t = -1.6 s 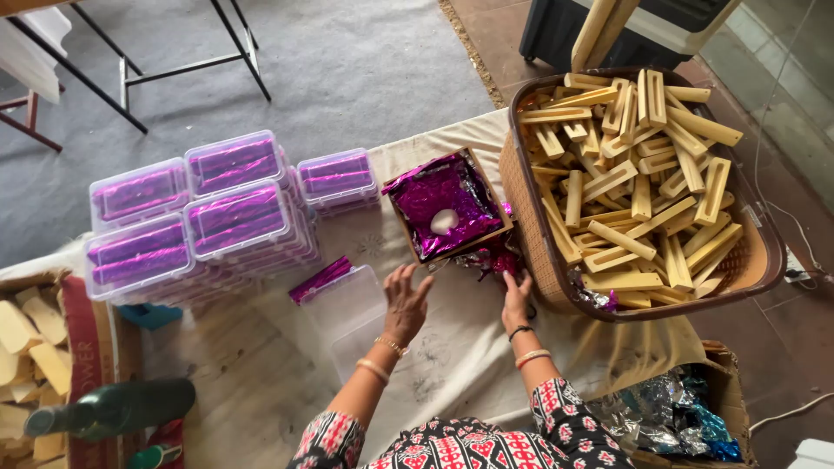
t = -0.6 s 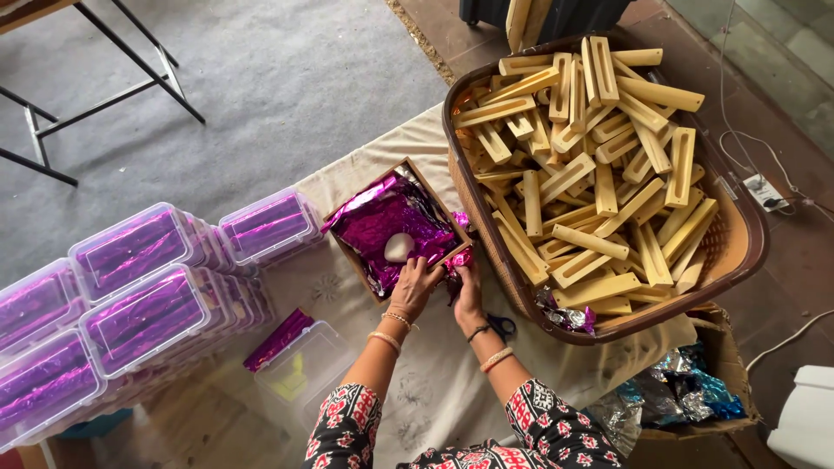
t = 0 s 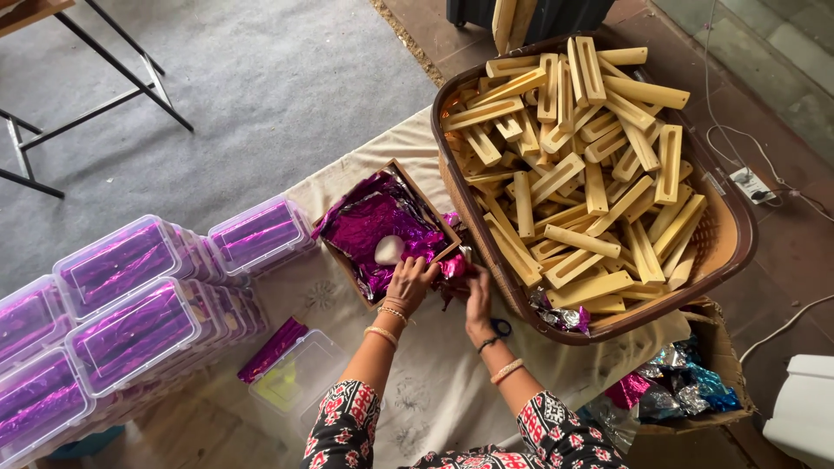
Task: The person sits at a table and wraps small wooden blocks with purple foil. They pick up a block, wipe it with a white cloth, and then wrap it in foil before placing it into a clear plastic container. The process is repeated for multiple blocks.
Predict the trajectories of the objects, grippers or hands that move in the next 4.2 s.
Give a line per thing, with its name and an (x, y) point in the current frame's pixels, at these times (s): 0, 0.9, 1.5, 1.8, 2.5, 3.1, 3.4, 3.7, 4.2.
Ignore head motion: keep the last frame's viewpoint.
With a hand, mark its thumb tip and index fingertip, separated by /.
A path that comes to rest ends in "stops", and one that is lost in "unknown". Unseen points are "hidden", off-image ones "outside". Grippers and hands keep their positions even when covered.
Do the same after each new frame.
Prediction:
white cloth: hidden hidden hidden (489, 310) (509, 356) (364, 382) (364, 399) (343, 427) (359, 419)
left hand: (424, 274)/(434, 263) (430, 277)/(436, 270) (431, 276)/(436, 270) (430, 275)/(436, 269) (441, 332)/(438, 310) (357, 408)/(358, 392) (358, 418)/(361, 416) (336, 414)/(336, 418) (325, 417)/(332, 414)
right hand: (468, 274)/(465, 261) (463, 296)/(470, 290) (468, 296)/(474, 294) (497, 322)/(493, 326) (540, 335)/(523, 319) (375, 389)/(367, 373) (374, 394)/(372, 387) (352, 427)/(347, 416) (374, 392)/(370, 390)

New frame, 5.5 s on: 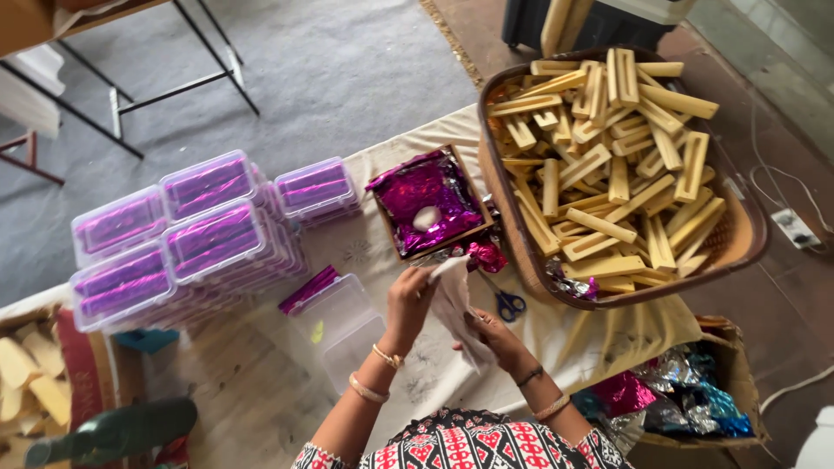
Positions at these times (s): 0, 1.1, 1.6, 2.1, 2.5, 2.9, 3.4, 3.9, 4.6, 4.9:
white cloth: (453, 302) (618, 257) (638, 260) (637, 260) (637, 260) (636, 258) (626, 256) (487, 291) (500, 326) (451, 306)
grooved wooden block: hidden hidden hidden hidden hidden (529, 266) (558, 250) (471, 294) (464, 339) (471, 316)
grooved wooden block: (550, 189) (550, 189) (558, 188) (566, 187) (574, 186) (571, 194) stops
left hand: (436, 282)/(438, 267) (541, 229)/(537, 230) (562, 201)/(576, 193) (566, 209)/(587, 193) (553, 239)/(557, 208) (531, 238)/(531, 234) (548, 241)/(556, 232) (475, 294)/(471, 269) (447, 321)/(442, 321) (441, 308)/(445, 310)
right hand: (470, 315)/(453, 315) (623, 262)/(636, 247) (640, 266)/(654, 253) (640, 266)/(654, 255) (638, 266)/(652, 253) (638, 264)/(650, 252) (634, 264)/(640, 250) (483, 304)/(478, 289) (487, 326)/(489, 328) (450, 326)/(450, 295)

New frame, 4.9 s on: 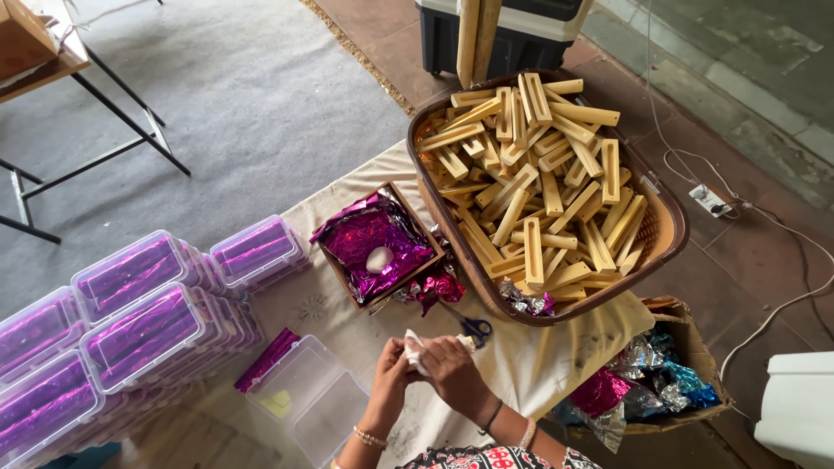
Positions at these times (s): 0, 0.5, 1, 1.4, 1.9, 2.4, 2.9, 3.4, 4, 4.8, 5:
white cloth: (416, 348) (503, 298) (528, 208) (496, 266) (393, 353) (398, 416) (378, 429) (451, 352) (462, 358) stops
grooved wooden block: (440, 349) (403, 377) (409, 367) (403, 365) (403, 365) (403, 365) (403, 365) (403, 365) (402, 363) (386, 386) (384, 392)
grooved wooden block: (511, 216) (511, 216) (520, 225) (473, 257) (391, 384) (365, 422) (380, 433) (381, 416) (376, 410) (380, 396) (378, 399)
left hand: (408, 348)/(413, 348) (393, 370)/(390, 370) (391, 361)/(385, 344) (397, 373)/(395, 347) (370, 380)/(372, 361) (351, 423)/(347, 411) (372, 421)/(380, 427) (364, 418)/(366, 420) (363, 423)/(360, 419) (371, 402)/(359, 379) (371, 405)/(361, 381)
right hand: (418, 369)/(412, 338) (491, 300)/(507, 302) (550, 208)/(520, 201) (491, 261)/(490, 252) (393, 364)/(395, 343) (404, 423)/(395, 412) (390, 457)/(374, 446) (453, 368)/(438, 346) (413, 378)/(400, 356) (401, 400)/(385, 383) (399, 402)/(382, 387)

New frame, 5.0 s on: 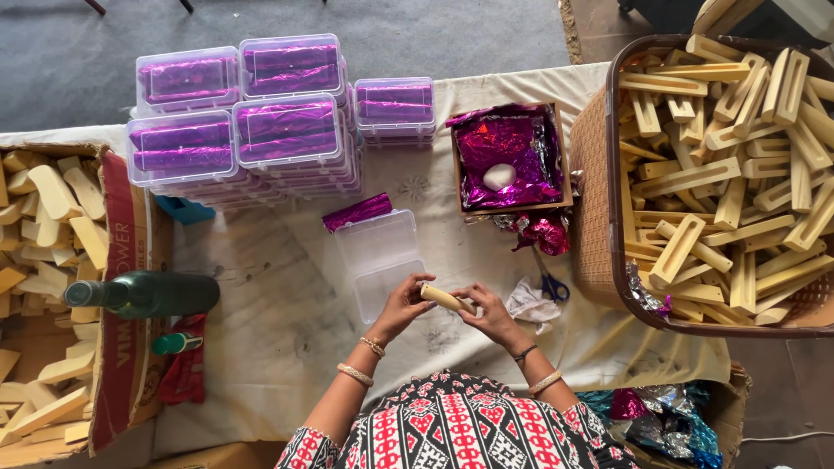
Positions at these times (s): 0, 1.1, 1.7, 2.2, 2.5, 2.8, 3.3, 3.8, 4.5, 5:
grooved wooden block: (446, 298) (503, 258) (496, 254) (500, 260) stops
grooved wooden block: (443, 302) (499, 262) (488, 257) (493, 266) stops
purple foil-wrapped block: (357, 211) (357, 211) (367, 214) (328, 227) (328, 248) (377, 272) (377, 281) (402, 294) (421, 362) (425, 368)
left hand: (433, 304)/(434, 279) (315, 248)/(306, 236) (347, 230)/(345, 214) (317, 249)/(309, 238) (316, 278)/(309, 264) (363, 305)/(363, 288) (368, 311)/(367, 290) (383, 314)/(394, 300) (402, 370)/(414, 359) (413, 388)/(422, 354)
right hand: (461, 313)/(452, 294) (510, 272)/(518, 257) (497, 263)/(501, 247) (452, 261)/(449, 245) (422, 267)/(424, 242) (406, 267)/(400, 249) (448, 273)/(455, 265) (427, 297)/(425, 292) (447, 358)/(452, 349) (452, 366)/(457, 351)

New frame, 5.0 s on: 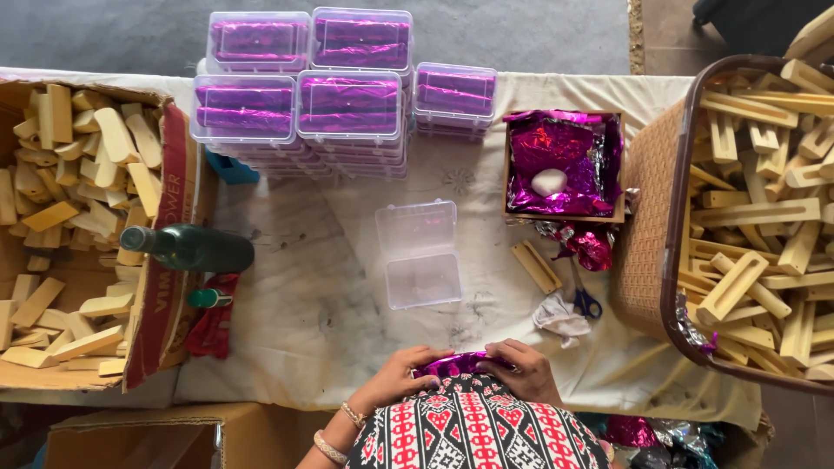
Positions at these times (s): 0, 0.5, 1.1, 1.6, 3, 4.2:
purple foil-wrapped block: (455, 365) (473, 373) (464, 370) (448, 337) (435, 360) (445, 364)
left hand: (441, 384)/(452, 350) (451, 373)/(456, 360) (442, 373)/(448, 353) (425, 352)/(423, 336) (425, 357)/(441, 344) (436, 383)/(451, 357)
right hand: (481, 366)/(488, 352) (489, 368)/(493, 364) (493, 369)/(480, 360) (475, 337)/(471, 325) (462, 360)/(456, 348) (469, 355)/(470, 348)

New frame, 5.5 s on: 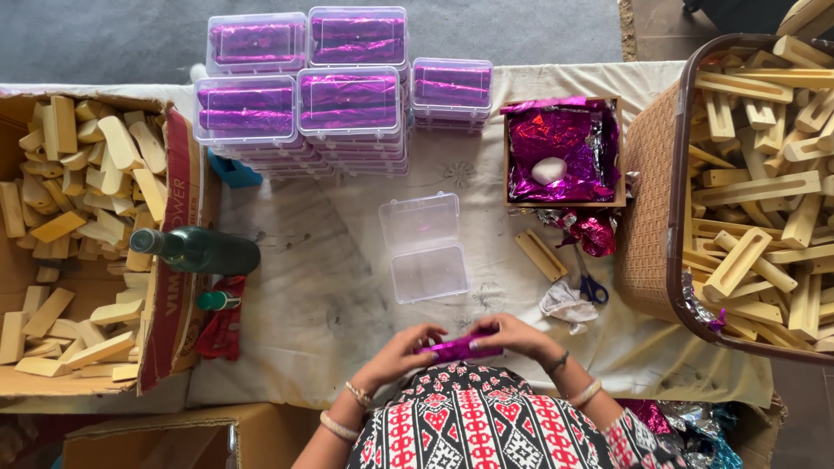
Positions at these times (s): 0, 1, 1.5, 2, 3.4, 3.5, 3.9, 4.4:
grooved wooden block: (545, 254) (545, 254) (545, 254) (545, 254) (538, 245) (543, 249) (529, 269) (529, 271)
grooved wooden block: (536, 259) (536, 259) (536, 259) (536, 259) (532, 250) (536, 254) (522, 276) (522, 279)
purple foil-wrapped block: (459, 349) (422, 260) (416, 258) (422, 256) (417, 243) (425, 248) stops
open clear plastic container: (424, 249) (424, 249) (424, 249) (424, 249) (408, 233) (416, 238) stops
left hand: (435, 356)/(444, 334) (407, 271)/(415, 258) (402, 273)/(409, 261) (402, 272)/(409, 260) (415, 277)/(411, 255) (447, 281)/(447, 262) (503, 292)/(519, 267) (447, 280)/(460, 261)
right hand: (475, 346)/(465, 339) (439, 268)/(435, 251) (438, 261)/(434, 254) (443, 263)/(444, 249) (533, 266)/(547, 246) (547, 273)/(564, 252) (584, 257)/(605, 237) (598, 186)/(598, 182)

